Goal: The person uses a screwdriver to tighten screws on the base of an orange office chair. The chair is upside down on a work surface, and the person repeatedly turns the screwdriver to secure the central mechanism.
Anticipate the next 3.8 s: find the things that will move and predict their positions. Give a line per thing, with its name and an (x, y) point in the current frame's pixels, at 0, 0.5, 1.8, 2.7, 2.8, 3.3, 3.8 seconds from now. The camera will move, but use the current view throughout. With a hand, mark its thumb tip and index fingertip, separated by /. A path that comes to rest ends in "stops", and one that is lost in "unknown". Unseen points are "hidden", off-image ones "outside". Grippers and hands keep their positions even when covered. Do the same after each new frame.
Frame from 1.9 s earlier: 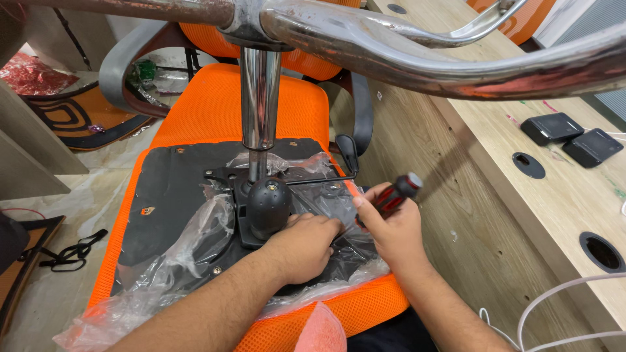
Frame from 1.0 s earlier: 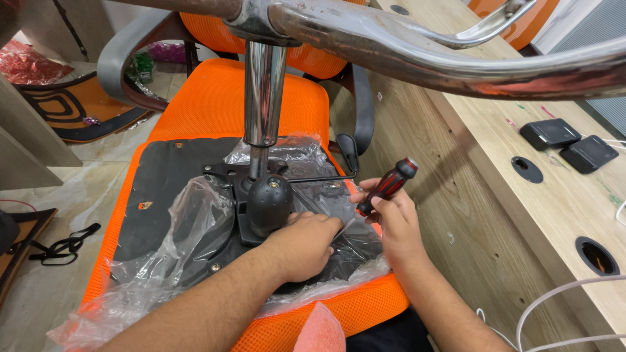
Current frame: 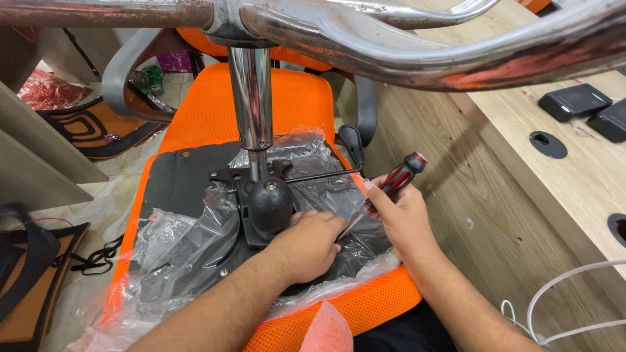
red and black screwdriver: (386, 191) (383, 187) (388, 192) (398, 182) (378, 180) (370, 174) (358, 168)
left hand: (335, 251)/(341, 236) (337, 252)/(342, 234) (335, 249)/(339, 235) (316, 247)/(320, 231) (324, 246)/(318, 234) (315, 251)/(323, 236) (313, 250)/(322, 231)
right hand: (369, 186)/(369, 188) (367, 191)/(364, 184) (367, 187)/(368, 189) (386, 188)/(388, 175) (364, 193)/(364, 180) (356, 184)/(358, 174) (343, 184)/(347, 167)

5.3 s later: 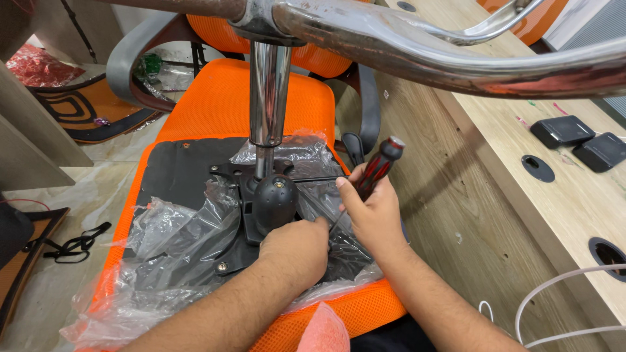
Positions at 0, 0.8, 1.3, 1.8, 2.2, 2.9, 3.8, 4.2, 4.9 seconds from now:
red and black screwdriver: (369, 179) (359, 174) (375, 180) (369, 176) (346, 182) (342, 190) (363, 181) (347, 177) (355, 183)
right hand: (339, 182)/(351, 177) (351, 190)/(346, 176) (351, 186)/(353, 182) (345, 183)/(350, 184) (340, 205)/(335, 191) (330, 214)/(330, 198) (336, 194)/(345, 192) (342, 201)/(337, 189) (341, 205)/(335, 188)

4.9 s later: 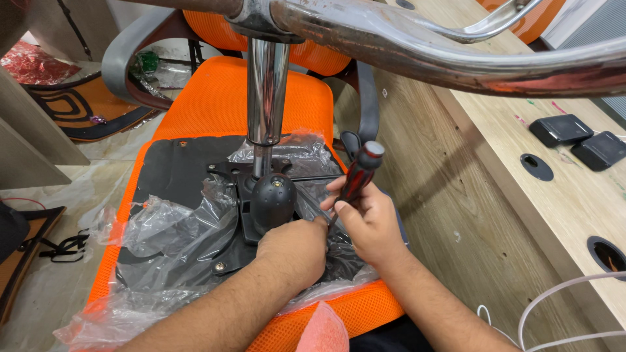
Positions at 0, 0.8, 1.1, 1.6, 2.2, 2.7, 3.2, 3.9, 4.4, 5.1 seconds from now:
red and black screwdriver: (353, 183) (345, 192) (368, 178) (346, 176) (344, 173) (359, 171) (363, 174) (367, 183) (363, 180) (361, 183)
left hand: (314, 251)/(316, 233) (317, 250)/(314, 236) (318, 250)/(314, 237) (309, 251)/(316, 233) (312, 251)/(314, 235) (314, 250)/(314, 236) (318, 250)/(314, 237) (319, 250)/(314, 235) (324, 254)/(313, 254) (325, 256)/(311, 257)
right hand: (340, 204)/(334, 187) (331, 213)/(329, 197) (343, 186)/(351, 183) (330, 198)/(336, 187) (336, 196)/(343, 178) (344, 187)/(346, 170) (358, 186)/(358, 165) (349, 190)/(359, 175) (346, 192)/(357, 178) (344, 194)/(352, 177)

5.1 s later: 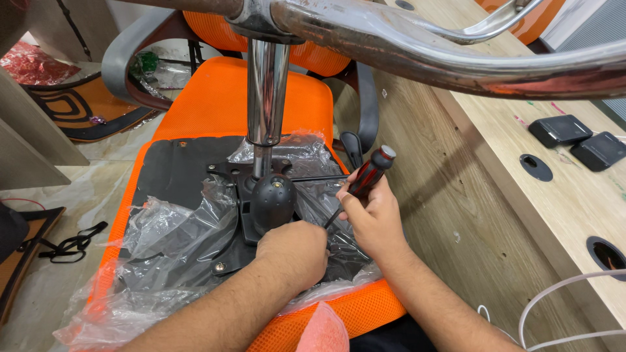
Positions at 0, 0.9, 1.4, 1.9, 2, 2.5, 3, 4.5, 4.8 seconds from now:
red and black screwdriver: (361, 184) (369, 181) (379, 178) (374, 176) (375, 177) (369, 177) (357, 177) (347, 178) (361, 176)
right hand: (344, 194)/(351, 178) (351, 186)/(357, 176) (358, 181)/(367, 172) (355, 183)/(356, 176) (355, 183)/(356, 176) (349, 187)/(351, 178) (338, 191)/(340, 184) (330, 197)/(333, 187) (341, 190)/(343, 179)

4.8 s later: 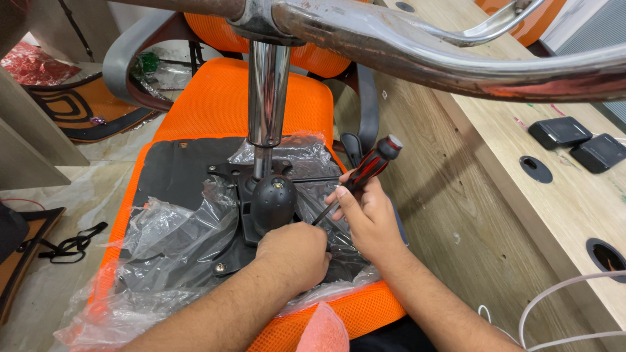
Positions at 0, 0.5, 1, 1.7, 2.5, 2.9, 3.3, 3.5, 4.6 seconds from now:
left hand: (327, 262)/(311, 258) (326, 261)/(311, 257) (327, 262)/(310, 258) (326, 257)/(316, 235) (320, 256)/(317, 237) (322, 256)/(317, 238) (322, 254)/(316, 237) (320, 254)/(317, 236) (311, 254)/(316, 238)

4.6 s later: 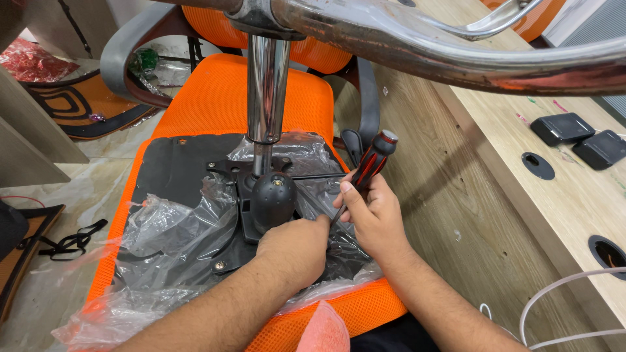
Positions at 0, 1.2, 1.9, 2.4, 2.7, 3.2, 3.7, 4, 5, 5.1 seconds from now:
left hand: (311, 252)/(317, 235) (323, 253)/(317, 236) (326, 256)/(317, 235) (328, 260)/(315, 237) (329, 260)/(316, 237) (331, 262)/(316, 238) stops

